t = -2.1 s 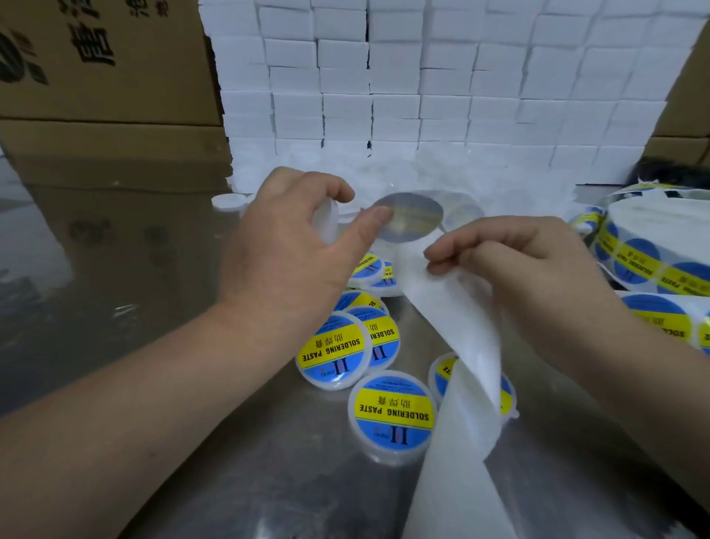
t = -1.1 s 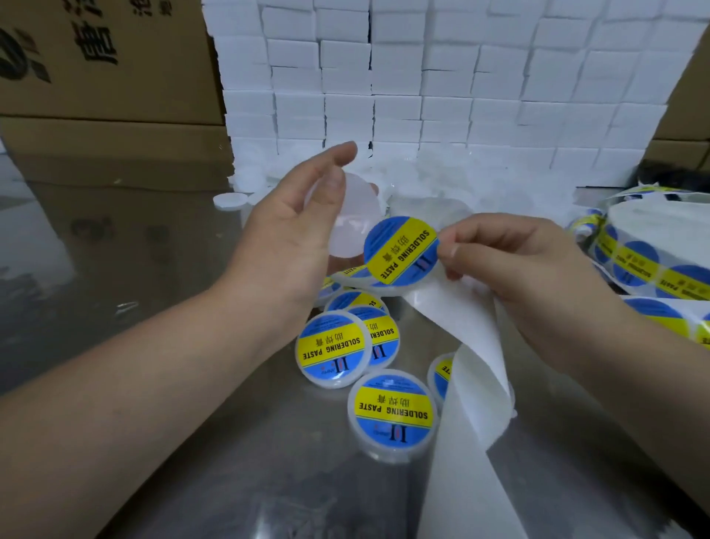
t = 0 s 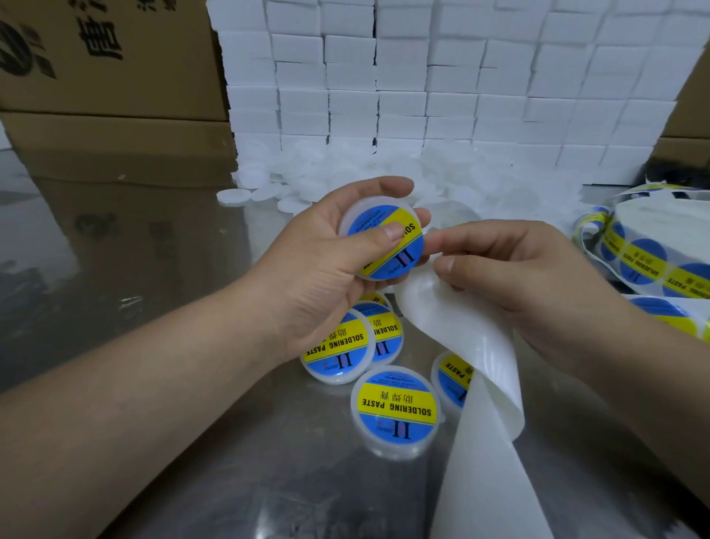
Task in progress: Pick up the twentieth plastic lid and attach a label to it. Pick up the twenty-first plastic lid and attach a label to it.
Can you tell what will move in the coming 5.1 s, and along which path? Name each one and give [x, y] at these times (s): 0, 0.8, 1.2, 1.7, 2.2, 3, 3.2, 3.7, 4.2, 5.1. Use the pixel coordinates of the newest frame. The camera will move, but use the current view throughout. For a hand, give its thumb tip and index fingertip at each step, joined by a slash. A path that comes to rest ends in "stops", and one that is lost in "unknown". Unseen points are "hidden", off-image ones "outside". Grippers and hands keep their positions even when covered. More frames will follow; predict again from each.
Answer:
white label backing strip: [483, 361] [472, 366] [480, 371] [466, 362] [453, 335] [451, 338] [477, 330] [476, 322] [448, 325] [456, 363]
white plastic lid: [378, 237] [378, 235] [403, 267] [386, 323] stops
round blue and yellow label: [385, 241] [381, 237] [404, 268] hidden hidden hidden hidden hidden hidden hidden
white plastic lid: hidden hidden hidden hidden hidden hidden hidden hidden [330, 172] [380, 256]
round blue and yellow label: hidden hidden hidden hidden hidden [460, 210] [497, 198] [480, 199] [445, 196] [419, 241]
left hand: [409, 233]/[420, 188] [408, 214]/[424, 176] [424, 230]/[438, 226] [361, 213]/[371, 244] [424, 236]/[419, 187] [402, 190]/[406, 250] [358, 161]/[373, 174] [379, 229]/[376, 227] [323, 141]/[344, 148] [439, 257]/[434, 226]
right hand: [422, 265]/[403, 256] [429, 258]/[403, 260] [420, 255]/[426, 282] [420, 248]/[422, 277] [445, 244]/[456, 165] [452, 242]/[433, 232] [485, 237]/[470, 213] [480, 249]/[455, 212] [446, 242]/[433, 233] [432, 264]/[404, 262]

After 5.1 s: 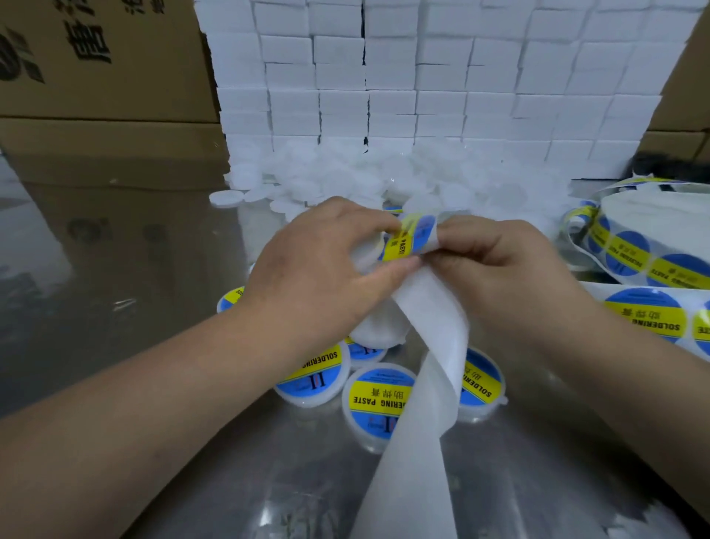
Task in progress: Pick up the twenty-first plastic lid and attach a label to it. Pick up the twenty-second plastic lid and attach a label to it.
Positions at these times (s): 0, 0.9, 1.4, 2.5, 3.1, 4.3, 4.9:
white label backing strip: [444, 356] [464, 343] [463, 349] [466, 359] [466, 361] [455, 360] [458, 349]
white plastic lid: [368, 253] [329, 217] [338, 222] [358, 238] [363, 241] [391, 248] [355, 249]
round blue and yellow label: [406, 238] [394, 214] [404, 232] [365, 246] [367, 245] [391, 248] [357, 248]
left hand: [425, 253]/[420, 223] [386, 210]/[367, 184] [406, 249]/[372, 195] [345, 180]/[395, 191] [393, 243]/[400, 193] [408, 223]/[413, 201] [366, 216]/[385, 224]
right hand: [419, 259]/[392, 258] [462, 251]/[425, 256] [422, 243]/[420, 263] [401, 274]/[380, 267] [400, 273]/[380, 263] [421, 222]/[439, 277] [438, 208]/[427, 253]

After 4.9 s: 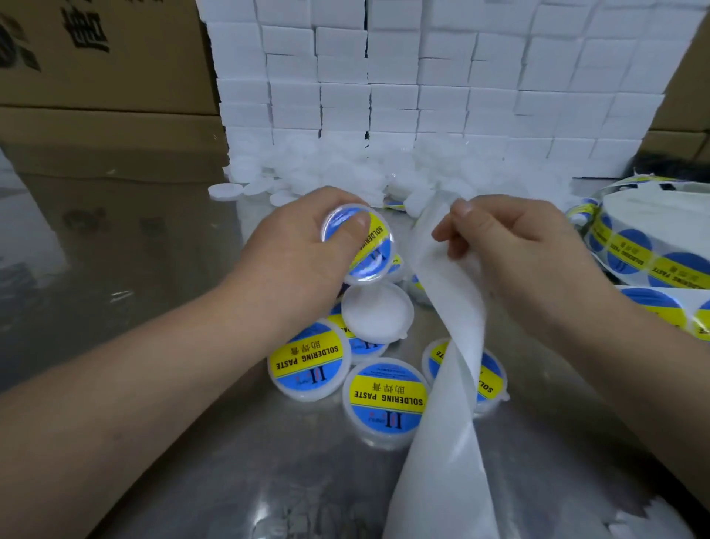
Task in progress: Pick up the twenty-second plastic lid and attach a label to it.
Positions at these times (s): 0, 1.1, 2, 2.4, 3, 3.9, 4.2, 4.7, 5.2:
white label backing strip: [460, 345] [380, 321] [481, 334] [457, 317] [487, 314] [451, 311] stops
white plastic lid: [357, 242] [350, 241] [394, 300] [358, 249] stops
round blue and yellow label: hidden hidden [482, 238] [468, 230] [487, 232] [452, 209] stops
round blue and yellow label: hidden hidden [473, 165] [473, 179] [460, 205] hidden hidden hidden hidden
left hand: [369, 209]/[388, 217] [384, 222]/[400, 188] [438, 284]/[526, 235] [340, 190]/[350, 167] [326, 188]/[337, 168] [349, 203]/[332, 201] [339, 198]/[330, 189] [347, 194]/[337, 191] [348, 195]/[334, 189]
right hand: [443, 202]/[430, 247] [473, 211]/[444, 189] [460, 226]/[438, 178] [448, 212]/[447, 208] [476, 189]/[461, 217] [436, 235]/[428, 197] [437, 236]/[434, 199] stops

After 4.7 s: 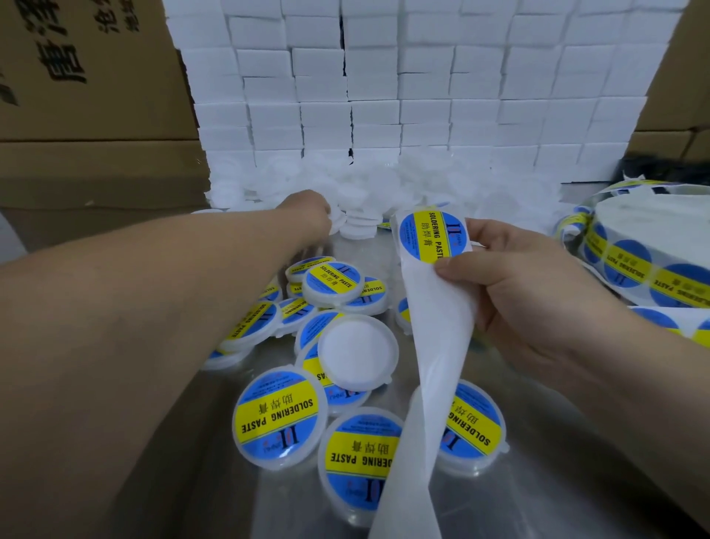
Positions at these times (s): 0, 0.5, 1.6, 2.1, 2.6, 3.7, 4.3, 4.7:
white label backing strip: [442, 345] [440, 342] [439, 341] [442, 362] [451, 380] [468, 382] [461, 384] [476, 374]
white plastic lid: hidden hidden hidden hidden [366, 267] [289, 239] [305, 241] [257, 210]
round blue and yellow label: [433, 237] [431, 238] [431, 234] [422, 232] [394, 262] [380, 233] [387, 240] [425, 200]
left hand: [330, 215]/[321, 212] [332, 216]/[317, 210] [350, 161]/[344, 160] [414, 240]/[435, 217] [421, 268]/[412, 260] [355, 221]/[320, 220] [380, 251]/[327, 212] [277, 181]/[301, 177]
right hand: [418, 262]/[414, 221] [420, 265]/[413, 226] [422, 259]/[418, 233] [419, 235]/[408, 256] [397, 273]/[386, 283] [444, 230]/[410, 266] [412, 245]/[408, 266] [446, 208]/[448, 232]

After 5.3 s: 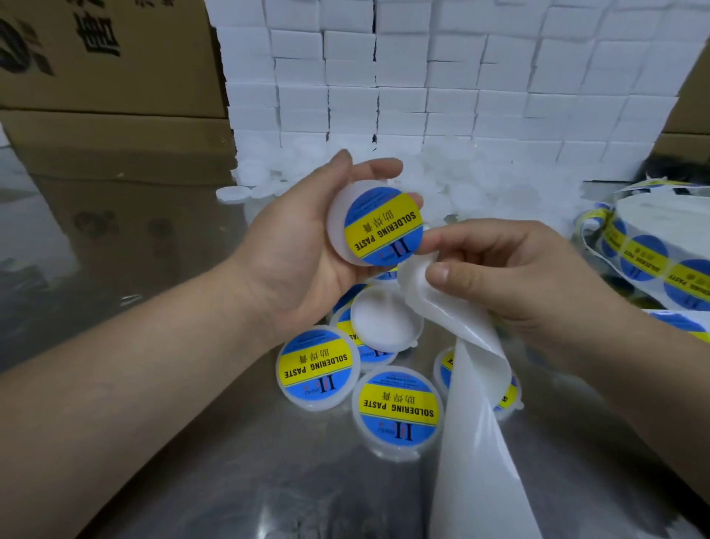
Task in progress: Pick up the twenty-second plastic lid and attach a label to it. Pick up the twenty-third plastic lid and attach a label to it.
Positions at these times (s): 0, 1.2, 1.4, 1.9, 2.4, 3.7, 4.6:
white label backing strip: [475, 350] [478, 353] [477, 354] [472, 357] [467, 358] [430, 322] [455, 322]
white plastic lid: [367, 222] [376, 230] [377, 231] [358, 203] [406, 247] [357, 248] [391, 310]
round blue and yellow label: [383, 227] [382, 233] [382, 234] [360, 204] [407, 247] [356, 248] hidden
left hand: [356, 156]/[412, 171] [406, 226]/[422, 177] [408, 226]/[423, 180] [382, 180]/[392, 138] [425, 198]/[446, 203] [389, 217]/[412, 196] [426, 286]/[470, 273]
right hand: [424, 279]/[406, 257] [408, 277]/[388, 251] [409, 273]/[390, 252] [411, 261]/[396, 259] [434, 236]/[439, 281] [521, 178]/[495, 185] [470, 233]/[448, 195]

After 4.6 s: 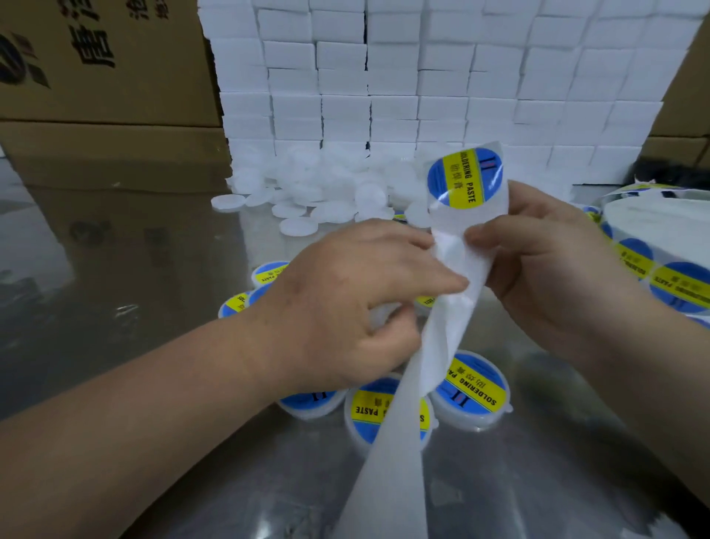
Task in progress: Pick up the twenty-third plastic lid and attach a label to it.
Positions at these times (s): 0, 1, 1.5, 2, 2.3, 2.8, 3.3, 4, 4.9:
white label backing strip: [444, 328] [441, 323] [430, 341] [455, 349] [449, 351] [442, 348] [419, 352] [432, 347] [462, 355]
white plastic lid: [383, 317] [346, 306] stops
white plastic lid: hidden [329, 181] [391, 306] [420, 324] [411, 263] [351, 210] [385, 249] [384, 260] [332, 207]
round blue and yellow label: [465, 178] [456, 204] [436, 217] [446, 215] [446, 211] [422, 219] [410, 253] [409, 251] [404, 192]
left hand: [414, 293]/[457, 280] [324, 169]/[325, 174] [344, 185]/[344, 199] [447, 329]/[406, 313] [412, 260]/[394, 271] [366, 210]/[365, 205] [447, 263]/[434, 242] [431, 264]/[433, 240] [393, 173]/[369, 198]
right hand: [458, 241]/[434, 204] [437, 234]/[430, 223] [428, 247]/[421, 232] [446, 244]/[431, 237] [445, 241]/[430, 232] [423, 252]/[410, 238] [413, 264]/[400, 268] [417, 275]/[398, 273] [465, 253]/[422, 243]

